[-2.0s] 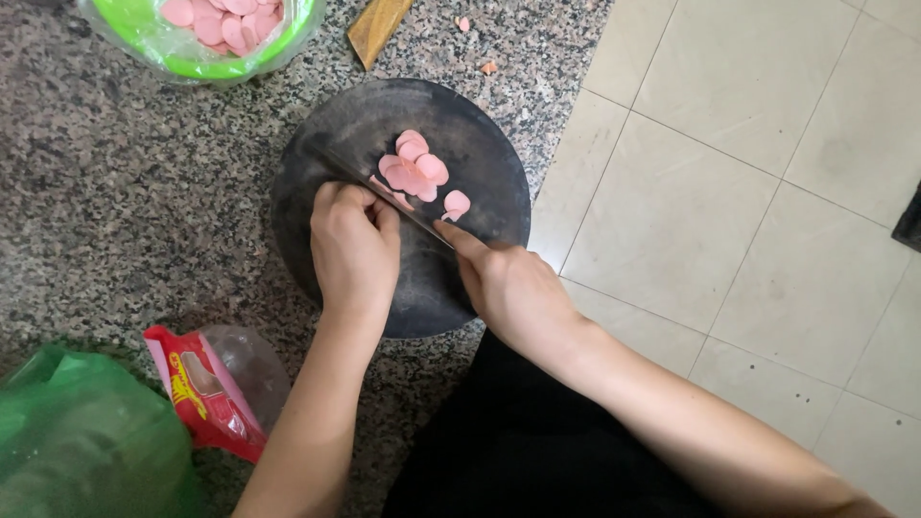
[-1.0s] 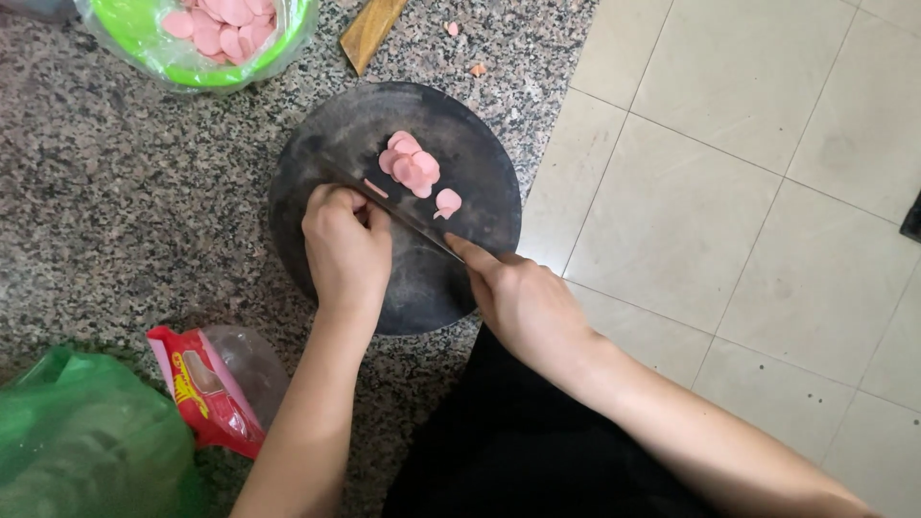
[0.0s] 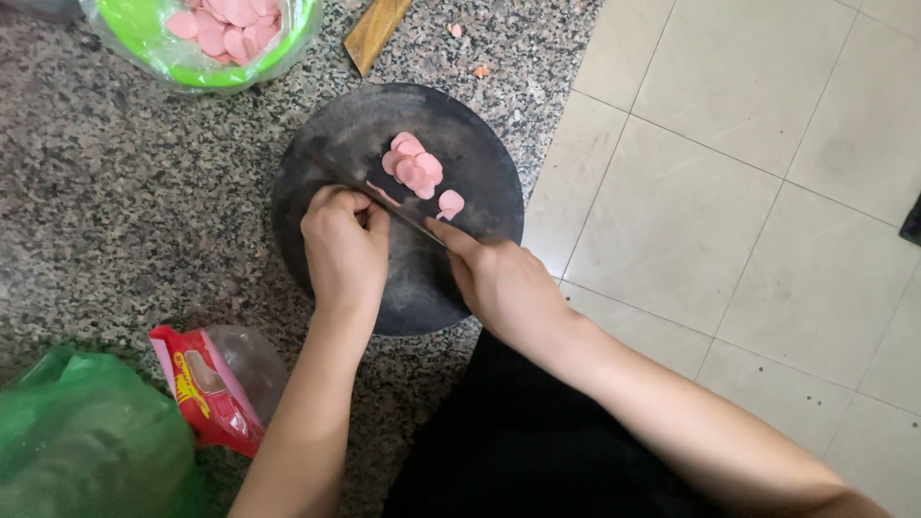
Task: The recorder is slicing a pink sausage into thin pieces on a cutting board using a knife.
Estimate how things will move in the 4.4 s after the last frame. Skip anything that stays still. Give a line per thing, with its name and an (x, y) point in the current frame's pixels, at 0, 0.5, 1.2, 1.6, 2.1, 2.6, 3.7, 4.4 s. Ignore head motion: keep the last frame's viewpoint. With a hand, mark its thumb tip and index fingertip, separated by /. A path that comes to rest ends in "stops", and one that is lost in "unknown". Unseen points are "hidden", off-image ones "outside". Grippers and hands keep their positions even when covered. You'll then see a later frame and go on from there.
dark cleaver knife with wooden handle: (400, 213) (417, 229) (403, 215) (386, 194) (414, 223) (400, 213) (414, 222) (385, 202)
right hand: (460, 258)/(436, 234) (480, 278)/(457, 250) (465, 262)/(441, 235) (437, 242)/(418, 220) (480, 271)/(456, 245) (459, 257)/(435, 233) (480, 270)/(457, 245) (441, 244)/(419, 221)

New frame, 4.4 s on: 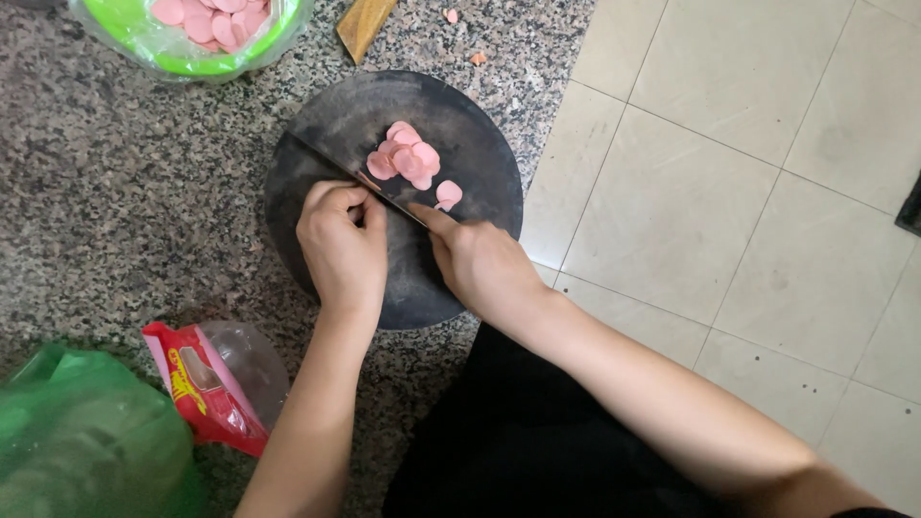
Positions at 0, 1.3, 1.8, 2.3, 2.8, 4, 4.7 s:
dark cleaver knife with wooden handle: (383, 197) (410, 211) (395, 199) (382, 187) (410, 213) (430, 208) (428, 211)
pink sausage end piece: (363, 197) (380, 194) (376, 191) stops
right hand: (440, 239)/(418, 216) (462, 262)/(444, 234) (444, 256)/(426, 232) (428, 243)/(410, 217) (460, 274)/(442, 247) (474, 263)/(477, 288) (480, 260)/(485, 284)

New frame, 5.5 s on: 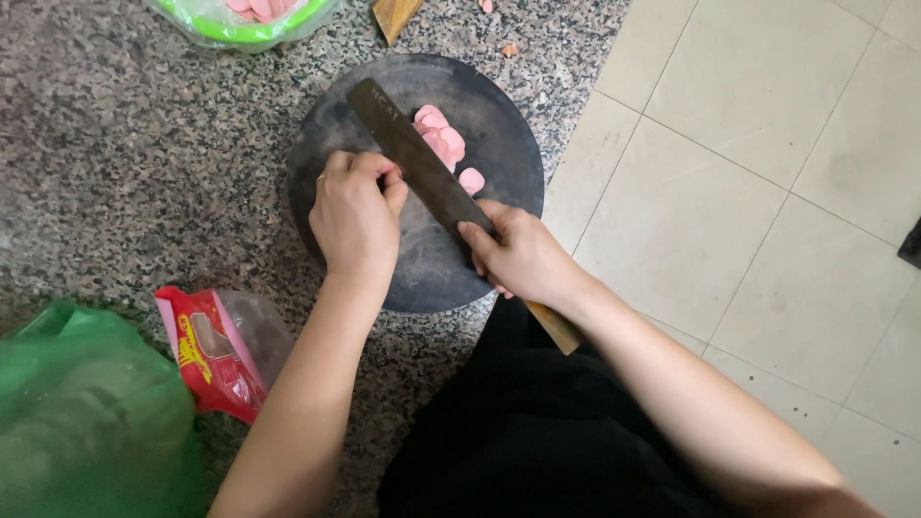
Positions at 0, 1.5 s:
dark cleaver knife with wooden handle: (427, 176) (522, 170)
small pile of pink sausage slices: (440, 138) (419, 136)
left hand: (392, 179)/(387, 180) (448, 154)/(375, 89)
right hand: (468, 232)/(470, 251) (549, 202)/(538, 214)

